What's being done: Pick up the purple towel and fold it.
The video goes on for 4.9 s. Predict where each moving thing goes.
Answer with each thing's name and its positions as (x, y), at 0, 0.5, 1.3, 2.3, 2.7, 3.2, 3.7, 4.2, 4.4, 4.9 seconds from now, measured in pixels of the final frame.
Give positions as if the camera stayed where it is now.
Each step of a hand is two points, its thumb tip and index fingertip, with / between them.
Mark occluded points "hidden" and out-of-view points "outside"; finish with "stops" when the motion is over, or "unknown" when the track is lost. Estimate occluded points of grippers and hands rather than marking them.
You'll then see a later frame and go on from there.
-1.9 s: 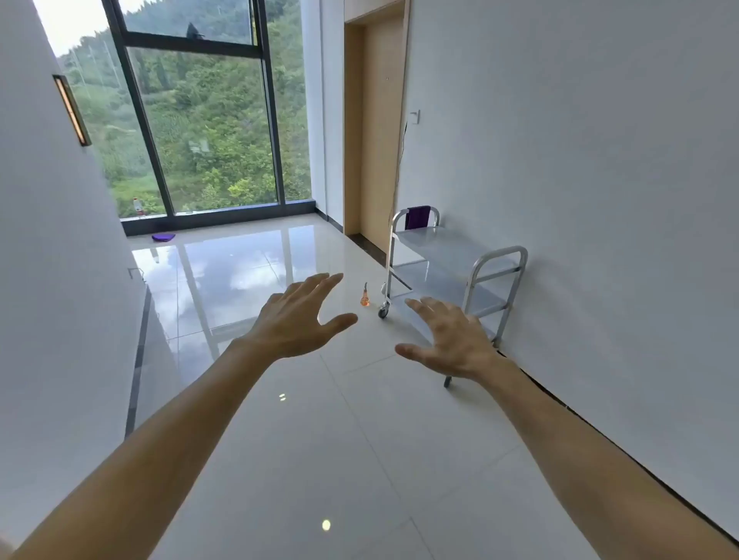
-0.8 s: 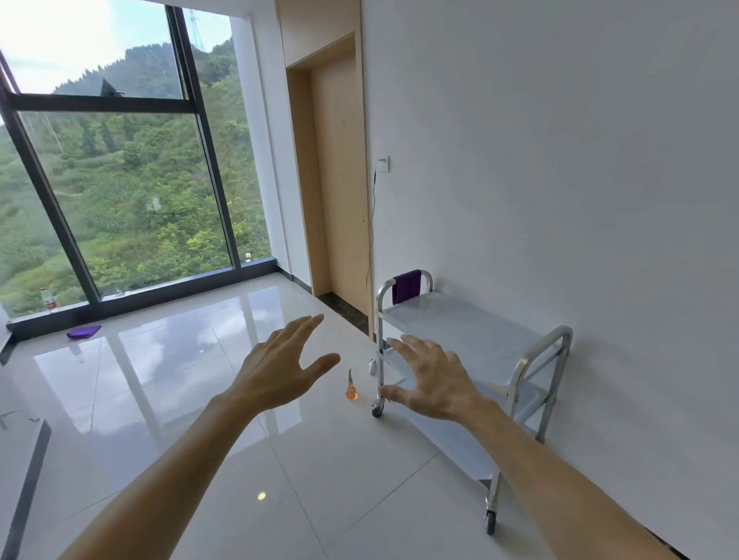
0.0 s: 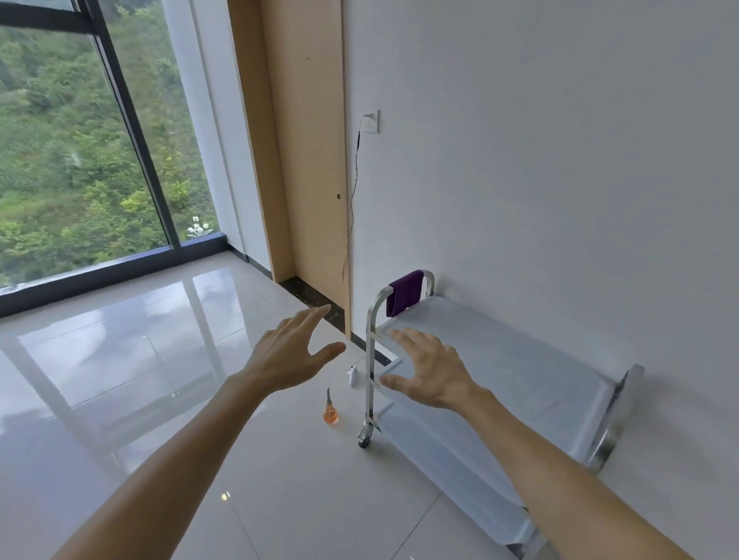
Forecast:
purple towel: (404, 293) (404, 293) (404, 293) (407, 289) (407, 290) (424, 274) (446, 286) (419, 346) (421, 338) (427, 335)
left hand: (346, 345)/(330, 303) (362, 287)/(355, 264) (379, 265)/(379, 262) (397, 281)/(393, 281) (392, 283)/(393, 283) (408, 252)/(411, 252) (430, 261)/(437, 262) (394, 329)/(398, 333) (400, 319)/(405, 323) (409, 311)/(411, 316)
right hand: (379, 374)/(390, 329) (387, 309)/(398, 285) (405, 269)/(412, 266) (415, 270)/(419, 271) (418, 276)/(420, 275) (438, 263)/(439, 261) (463, 274)/(466, 275) (423, 349)/(425, 351) (429, 336)/(432, 335) (441, 342)/(438, 345)

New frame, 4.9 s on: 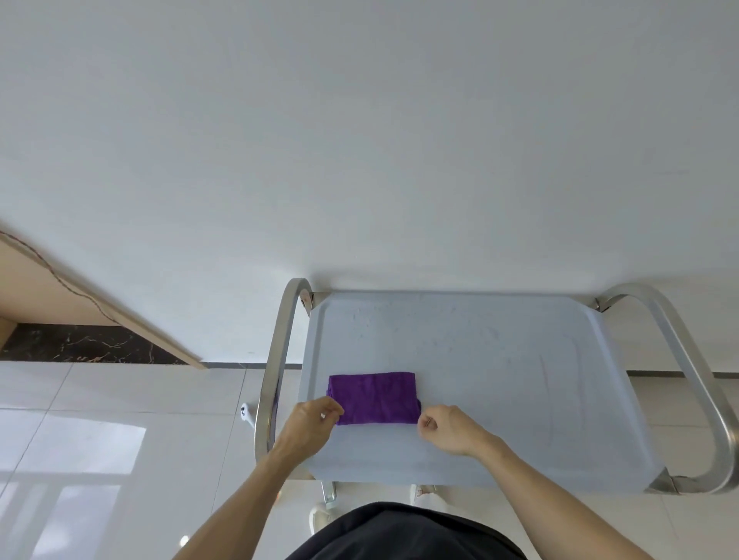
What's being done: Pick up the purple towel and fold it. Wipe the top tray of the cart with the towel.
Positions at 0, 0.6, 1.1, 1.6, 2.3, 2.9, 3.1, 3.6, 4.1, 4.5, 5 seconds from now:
purple towel: (373, 398) (375, 397) (376, 415) (386, 424) (335, 431) (381, 390) (330, 351) (400, 341) (400, 319) (444, 327) (444, 327)
left hand: (334, 410)/(342, 411) (379, 421)/(376, 395) (401, 427)/(398, 398) (400, 440)/(398, 409) (360, 438)/(349, 404) (400, 396)/(402, 369) (347, 347)/(342, 325) (414, 345)/(417, 322) (417, 319)/(415, 295) (416, 325)/(414, 307) (386, 346)/(382, 327)
right hand: (424, 428)/(420, 433) (445, 410)/(443, 383) (438, 408)/(441, 381) (449, 405)/(443, 381) (448, 404)/(444, 381) stops

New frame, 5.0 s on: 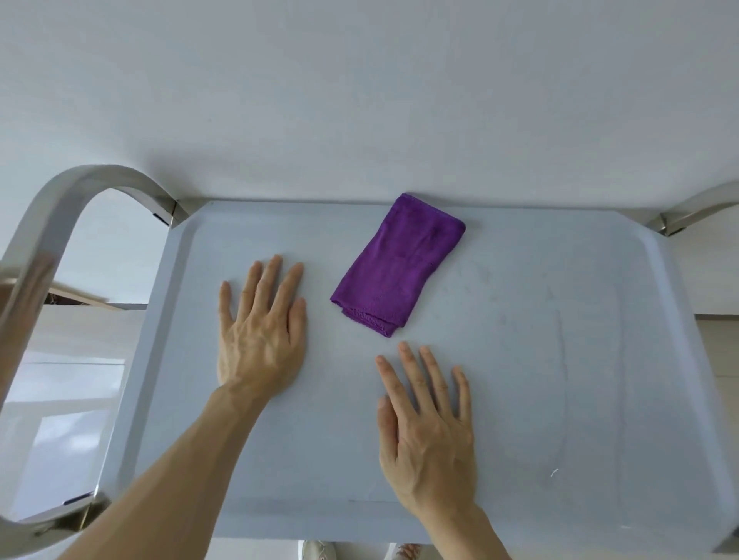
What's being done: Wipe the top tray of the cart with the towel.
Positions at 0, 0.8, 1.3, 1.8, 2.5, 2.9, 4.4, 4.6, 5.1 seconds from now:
purple towel: (398, 264) (512, 265) (374, 335) (439, 306) (427, 415) (478, 481) (629, 426) (647, 348) (624, 360)
left hand: (293, 299)/(291, 265) (292, 299)/(291, 266) (288, 301)/(288, 268) (289, 299)/(291, 267) (288, 301)/(291, 267) (290, 299)/(294, 266) (494, 399)/(494, 358) (493, 397)/(492, 357) (488, 392)/(490, 353)
right hand: (387, 398)/(385, 358) (487, 250)/(507, 216) (341, 330)/(351, 286) (405, 290)/(431, 257) (393, 398)/(418, 354) (446, 484)/(443, 430) (602, 417)/(592, 366) (613, 332)/(626, 291) (593, 351)/(608, 307)

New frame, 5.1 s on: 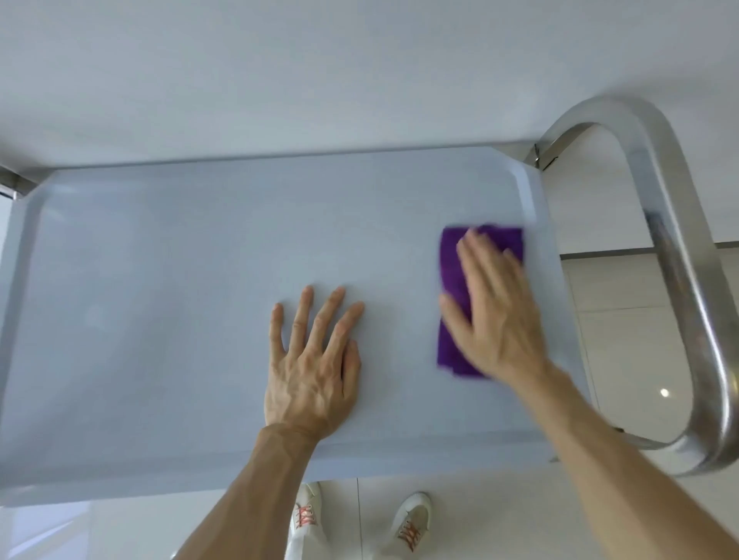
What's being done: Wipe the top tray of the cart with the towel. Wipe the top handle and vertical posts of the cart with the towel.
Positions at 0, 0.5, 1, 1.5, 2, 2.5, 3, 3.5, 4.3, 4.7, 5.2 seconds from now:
purple towel: (479, 298) (403, 249) (511, 228) (523, 292) (516, 431) (595, 528) (709, 418) (733, 341) (617, 174) (631, 182) (689, 378)
left hand: (345, 341)/(352, 304) (345, 341)/(353, 304) (346, 344)/(352, 305) (347, 343)/(353, 305) (347, 343)/(351, 305) (349, 351)/(355, 310) (475, 370)/(473, 324) (470, 365)/(470, 320) stops
right hand: (450, 292)/(467, 246) (377, 250)/(378, 211) (495, 217)/(507, 179) (488, 273)/(516, 234) (467, 423)/(498, 378) (617, 447)/(592, 434) (687, 423)/(686, 380) (698, 334)/outside (604, 120)/(623, 90) (619, 154)/(637, 100) (679, 350)/outside

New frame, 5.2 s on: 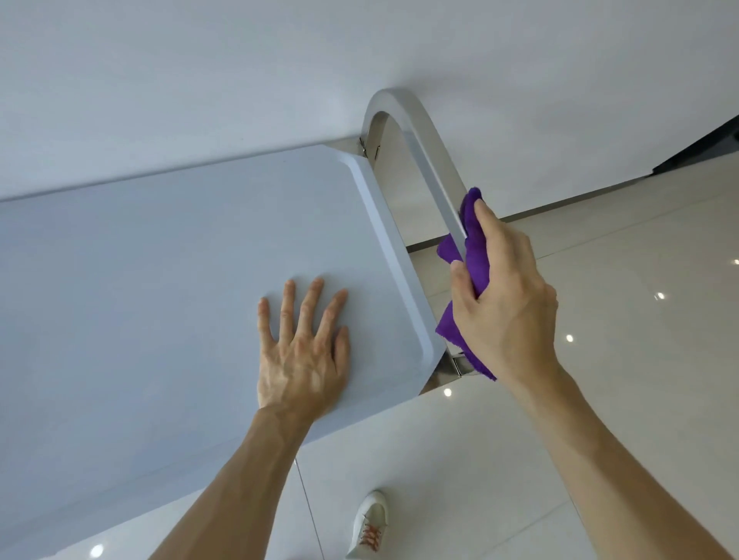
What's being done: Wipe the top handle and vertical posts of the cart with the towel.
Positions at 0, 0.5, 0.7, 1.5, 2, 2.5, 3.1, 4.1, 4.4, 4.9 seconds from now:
purple towel: (468, 283) (477, 333) (463, 353) (428, 391) (427, 377) (403, 393) (407, 412) (267, 496) (282, 493) (202, 493)
left hand: (338, 330)/(336, 295) (339, 335)/(336, 297) (346, 336)/(340, 314) (399, 427)/(367, 405) (401, 424)/(371, 406) (401, 426)/(369, 409) (265, 459)/(263, 431) (190, 464)/(219, 447) (257, 499)/(266, 470) (234, 493)/(205, 463)
right hand: (458, 265)/(485, 205) (482, 315)/(523, 284) (479, 336)/(514, 316) (444, 391)/(454, 371) (433, 365)/(462, 357) (408, 374)/(419, 369) (413, 416)/(404, 382) (245, 513)/(228, 472) (351, 433)/(338, 408) (354, 411)/(358, 371)

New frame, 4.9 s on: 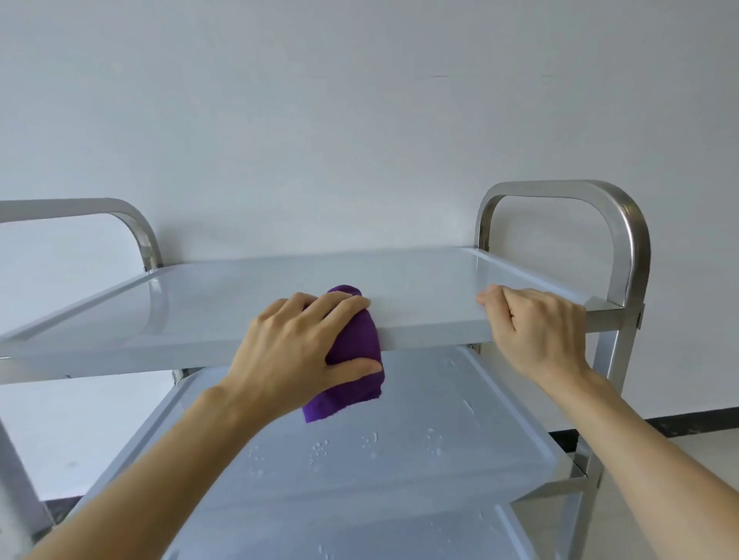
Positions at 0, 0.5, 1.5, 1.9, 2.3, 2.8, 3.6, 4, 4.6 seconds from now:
purple towel: (343, 356) (367, 351) (215, 370) (71, 393) (19, 394) outside outside (29, 438) (24, 399)
left hand: (375, 360)/(361, 307) (413, 367)/(382, 305) (220, 375)/(216, 334) (126, 399)/(104, 334) (65, 371)/(49, 335) (0, 271)/outside outside (48, 417)/outside (37, 376)/outside
right hand: (502, 285)/(501, 314) (511, 283)/(507, 317) (267, 282)/(288, 308) (259, 294)/(298, 320) (164, 332)/(196, 360) (164, 339)/(187, 361) (170, 333)/(192, 349) (172, 329)/(205, 345) (171, 325)/(207, 343)

